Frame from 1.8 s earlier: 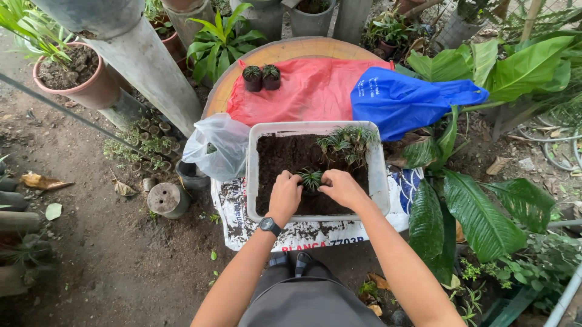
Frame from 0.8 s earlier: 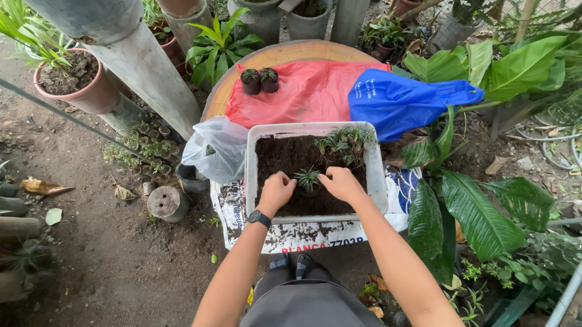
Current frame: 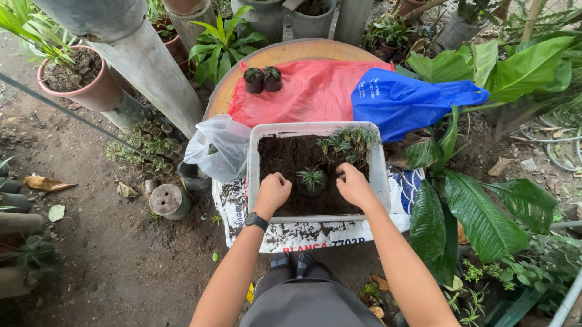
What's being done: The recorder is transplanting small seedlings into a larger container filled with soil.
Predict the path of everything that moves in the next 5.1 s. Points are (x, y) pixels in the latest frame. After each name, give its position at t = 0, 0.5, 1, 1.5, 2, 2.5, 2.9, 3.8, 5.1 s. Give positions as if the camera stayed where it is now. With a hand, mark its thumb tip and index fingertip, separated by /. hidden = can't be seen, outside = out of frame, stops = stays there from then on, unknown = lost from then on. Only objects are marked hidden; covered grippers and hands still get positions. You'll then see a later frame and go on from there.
left hand: (286, 181)/(283, 184) (298, 176)/(297, 169) (298, 179)/(292, 186) (297, 180)/(291, 191) (301, 176)/(297, 182) (304, 188)/(301, 174) (304, 188)/(303, 174) (301, 184)/(303, 178) (295, 191)/(297, 188)
right hand: (339, 177)/(339, 172) (325, 175)/(328, 173) (323, 178)/(324, 182) (330, 173)/(330, 174) (325, 176)/(330, 183) (322, 185)/(324, 174) (321, 184)/(321, 171) (322, 185)/(323, 176) (325, 191)/(325, 179)

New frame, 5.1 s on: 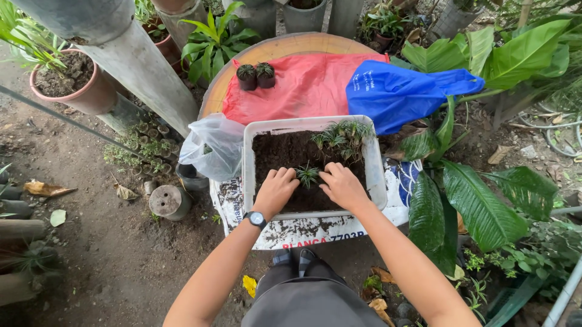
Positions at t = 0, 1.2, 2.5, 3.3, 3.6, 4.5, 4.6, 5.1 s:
left hand: (292, 188)/(294, 185) (301, 184)/(296, 180) (306, 186)/(298, 168) (289, 170)/(284, 170) (292, 169)/(288, 174) (305, 182)/(300, 165) (308, 181)/(303, 163) (311, 178)/(312, 166)
right hand: (322, 187)/(321, 175) (320, 182)/(322, 181) (317, 182)/(321, 179) (320, 171)/(327, 171) (319, 169)/(325, 174) (319, 181)/(321, 163) (317, 181)/(318, 164) (331, 165)/(324, 159)

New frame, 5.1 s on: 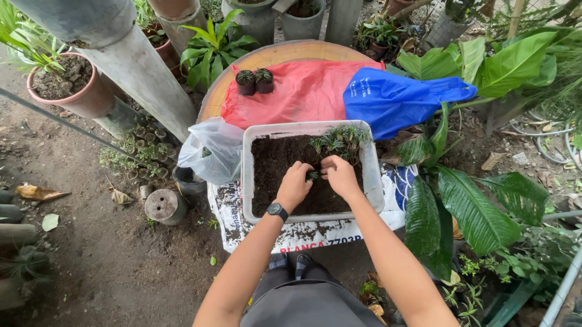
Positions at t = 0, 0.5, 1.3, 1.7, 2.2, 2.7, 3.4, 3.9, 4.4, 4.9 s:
left hand: (310, 182)/(310, 170) (308, 180)/(312, 173) (306, 178)/(307, 171) (307, 170)/(304, 167) (308, 173)/(304, 166) (310, 185)/(309, 174) (305, 188)/(311, 173) (296, 184)/(297, 168) (299, 181)/(298, 172) (299, 180)/(303, 166)
right hand: (329, 168)/(322, 163) (322, 211)/(319, 206) (320, 178)/(313, 172) (324, 182)/(316, 179) (310, 209)/(312, 210) (333, 185)/(328, 184) (308, 168)/(297, 169) (319, 187)/(322, 181) (311, 188)/(314, 183) (318, 171)/(311, 166)

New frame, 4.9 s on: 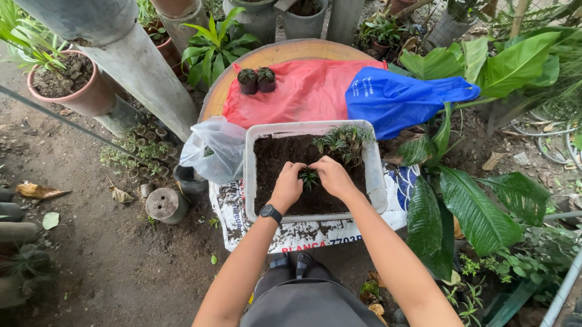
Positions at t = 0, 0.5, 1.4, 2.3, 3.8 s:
left hand: (300, 180)/(304, 166) (300, 178)/(297, 174) (296, 180)/(291, 184) (289, 184)/(294, 174) (298, 185)/(295, 172)
right hand: (319, 171)/(312, 166) (318, 185)/(318, 179) (320, 177)/(324, 180) (323, 179)/(324, 186) (325, 212)/(320, 207)

